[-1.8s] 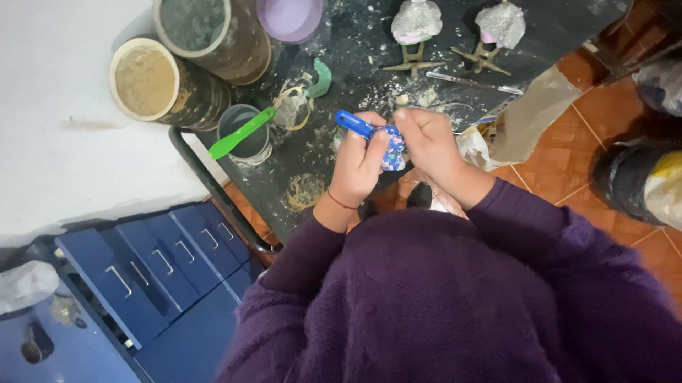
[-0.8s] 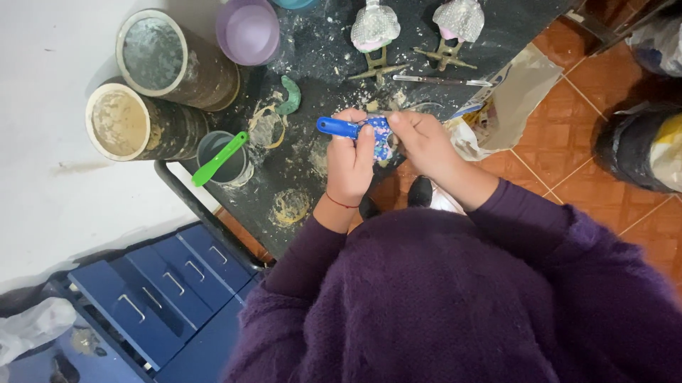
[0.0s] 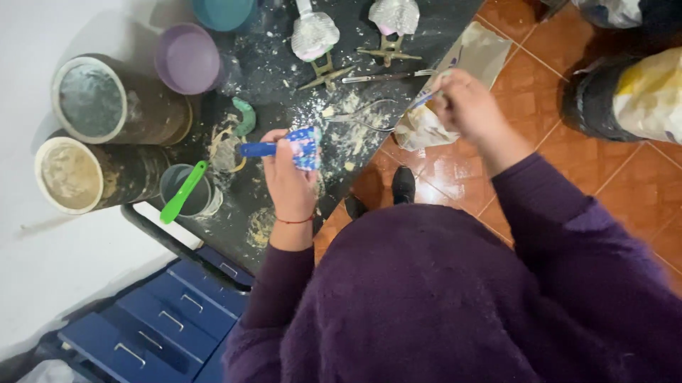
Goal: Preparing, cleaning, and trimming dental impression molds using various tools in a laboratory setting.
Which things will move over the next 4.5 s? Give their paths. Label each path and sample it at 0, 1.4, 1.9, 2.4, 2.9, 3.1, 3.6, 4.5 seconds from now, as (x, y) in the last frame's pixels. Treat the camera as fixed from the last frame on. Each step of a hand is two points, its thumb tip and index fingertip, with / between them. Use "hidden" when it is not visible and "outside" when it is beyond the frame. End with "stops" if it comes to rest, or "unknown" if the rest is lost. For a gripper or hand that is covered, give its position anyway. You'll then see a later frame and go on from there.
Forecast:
blue impression tray with pink mold: (296, 149) (287, 151) (273, 154) (271, 160) (262, 180) (257, 184) (253, 185) (260, 187)
mint green plaster dental cast: (318, 138) (301, 130) (291, 137) (286, 149) (277, 166) (272, 169) (264, 169) (274, 173)
slim metal plaster knife: (388, 76) (388, 76) (388, 76) (388, 76) (378, 74) (377, 76) (278, 174) (272, 186)
open paper waste sack: (453, 85) (429, 102) (429, 102) (407, 114) (274, 199) stops
left hand: (280, 140)/(284, 131) (277, 154)/(272, 130) (258, 152)/(266, 131) (260, 155)/(259, 140) (248, 173)/(250, 158) (242, 177)/(247, 156) (236, 176)/(243, 157) (252, 178)/(254, 161)
right hand: (442, 85)/(428, 92) (313, 152)/(334, 171) (388, 142)/(393, 148) (420, 91)/(431, 88) (402, 72)/(389, 60) (403, 81)/(391, 65) (311, 156)/(297, 143) (308, 166)/(289, 152)

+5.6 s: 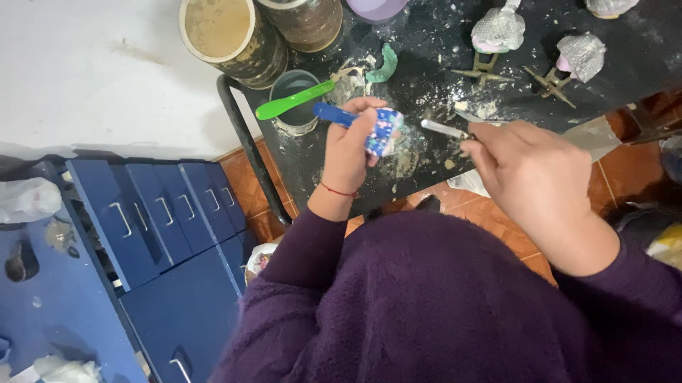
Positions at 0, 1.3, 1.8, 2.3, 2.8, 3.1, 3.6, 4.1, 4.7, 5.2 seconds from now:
blue impression tray with pink mold: (378, 129) (386, 134) (385, 133) (385, 129) (390, 131) (393, 134) (388, 132) (384, 126) (386, 126) (375, 126)
slim metal plaster knife: (469, 136) (430, 166) (427, 166) (430, 167) (435, 163) (433, 166) (423, 166) (425, 161) (430, 161) (505, 103)
left hand: (374, 116)/(383, 106) (381, 121)/(388, 112) (376, 117)/(387, 111) (373, 112)/(386, 105) (380, 112)/(394, 106) (385, 117)/(395, 110) (381, 117)/(392, 113) (373, 109)/(385, 104) (367, 103)/(385, 104) (366, 119)/(375, 101)
right hand: (468, 138)/(472, 128) (441, 171)/(444, 162) (437, 169)/(441, 163) (444, 169)/(444, 157) (450, 163)/(451, 159) (444, 172)/(457, 170) (435, 170)/(444, 168) (432, 167)/(432, 146) (433, 166)/(435, 160) (507, 108)/(510, 100)

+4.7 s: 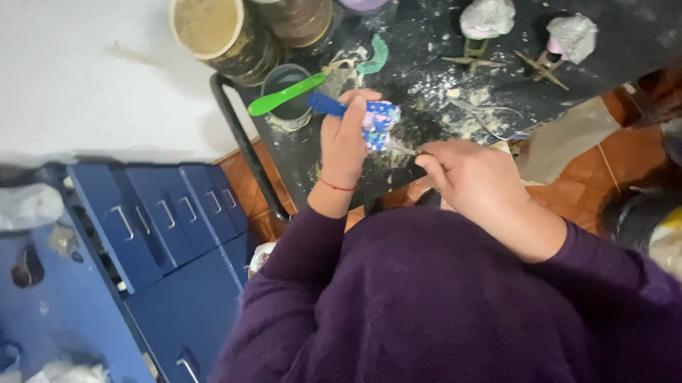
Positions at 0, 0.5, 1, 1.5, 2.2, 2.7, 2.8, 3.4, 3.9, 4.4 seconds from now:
blue impression tray with pink mold: (375, 120) (365, 120) (407, 107) (432, 122) (438, 133) (442, 131) (442, 130) (442, 129) (492, 127) (515, 125)
mint green plaster dental cast: hidden hidden (389, 113) (408, 131) (415, 139) (420, 138) (420, 137) (418, 138) (370, 126) (386, 119)
slim metal plaster knife: (420, 153) (496, 92) (515, 100) stops
left hand: (356, 97)/(374, 98) (356, 114)/(365, 96) (407, 130)/(392, 85) (423, 157)/(411, 98) (423, 165)/(418, 111) (425, 158)/(421, 110) (424, 157)/(421, 110) (421, 163)/(422, 114) (381, 159)/(368, 96) (376, 137)/(387, 90)
right hand: (424, 158)/(426, 152) (499, 98)/(502, 89) (392, 120)/(398, 79) (441, 99)/(419, 96) (441, 115)/(421, 114) (450, 108)/(425, 111) (451, 106)/(425, 109) (448, 106)/(428, 111) (540, 82)/(483, 92) (586, 90)/(510, 93)

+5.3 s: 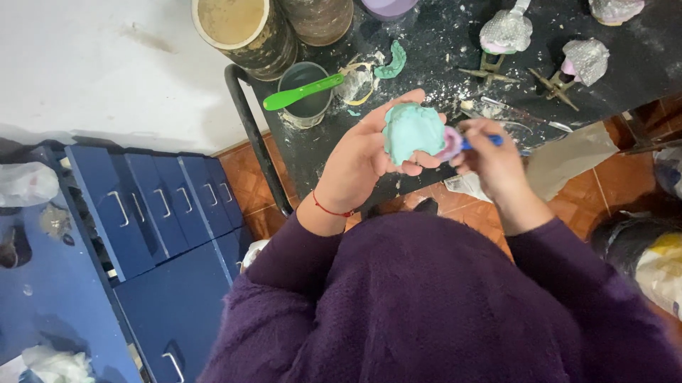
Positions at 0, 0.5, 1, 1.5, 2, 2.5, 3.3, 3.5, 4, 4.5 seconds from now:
blue impression tray with pink mold: (452, 143) (430, 147) (426, 143) (422, 139) stops
mint green plaster dental cast: (413, 131) (402, 140) (461, 151) (528, 164) (626, 165) (653, 160) (655, 148) (656, 147) (664, 167) (614, 179)
open paper waste sack: (559, 160) (559, 160) (559, 160) (559, 160) (559, 160) (559, 160) (636, 154) (628, 150) (679, 144) (574, 145)
left hand: (387, 146)/(419, 96) (404, 150)/(412, 112) (464, 157)/(462, 139) (524, 168)/(525, 150) (627, 170)/(618, 154) (666, 166)/(652, 149) (670, 157)/(649, 141) (669, 157)/(652, 140) outside/(651, 173) (615, 175)/(605, 178)
right hand: (471, 130)/(460, 125) (440, 147)/(441, 141) (491, 137)/(474, 168) (564, 149)/(542, 186) (662, 161)/(631, 188) outside/(647, 194) (586, 165)/(592, 157) (602, 159)/(598, 160) (673, 152)/(663, 182) (609, 163)/(615, 156)

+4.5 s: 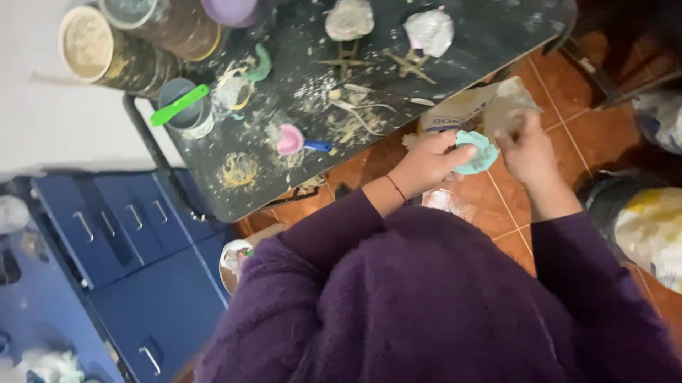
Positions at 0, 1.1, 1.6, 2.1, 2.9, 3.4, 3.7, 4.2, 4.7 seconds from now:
mint green plaster dental cast: (474, 152) (332, 119) (458, 146) (509, 153) (507, 159) (504, 168) (496, 173) (477, 179) (500, 145)
metal plaster nippers: (357, 111) (406, 115) (470, 197) (522, 196) (534, 187) (524, 195) (522, 193) (517, 187) (529, 178)
open paper waste sack: (480, 115) (491, 131) stops
left hand: (470, 148)/(470, 151) (319, 103)/(330, 126) (464, 145)/(458, 149) (516, 155)/(507, 162) (520, 163)/(509, 166) (509, 169)/(504, 173) (497, 174)/(495, 180) (480, 183)/(469, 187) (512, 147)/(511, 129)
right hand: (501, 131)/(510, 121) (416, 153)/(402, 136) (447, 228)/(451, 189) (504, 225)/(499, 206) (526, 220)/(513, 197) (518, 224)/(504, 206) (514, 220)/(505, 199) (520, 211)/(520, 207) (525, 215)/(515, 184)

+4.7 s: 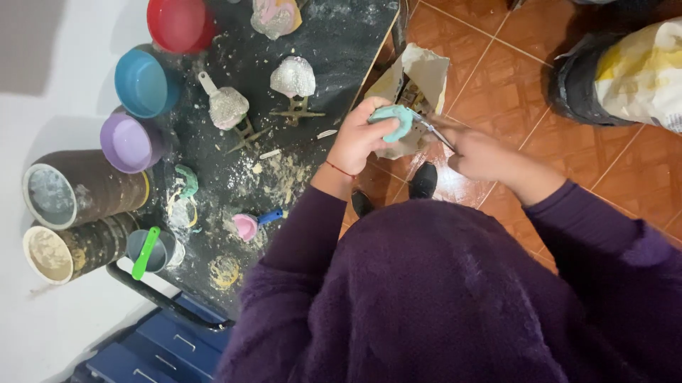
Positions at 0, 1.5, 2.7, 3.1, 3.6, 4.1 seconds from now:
mint green plaster dental cast: (392, 122) (404, 112) (395, 113) (396, 124) (397, 133) (396, 142)
left hand: (399, 120)/(393, 103) (405, 117)/(392, 97) (398, 117)/(388, 99) (398, 127)/(389, 107) (399, 135)/(394, 115) (396, 145)/(398, 123)
right hand: (459, 160)/(434, 140) (446, 164)/(432, 148) (446, 164)/(429, 156) (441, 166)/(431, 158) (449, 165)/(439, 160) (445, 167)/(441, 162)

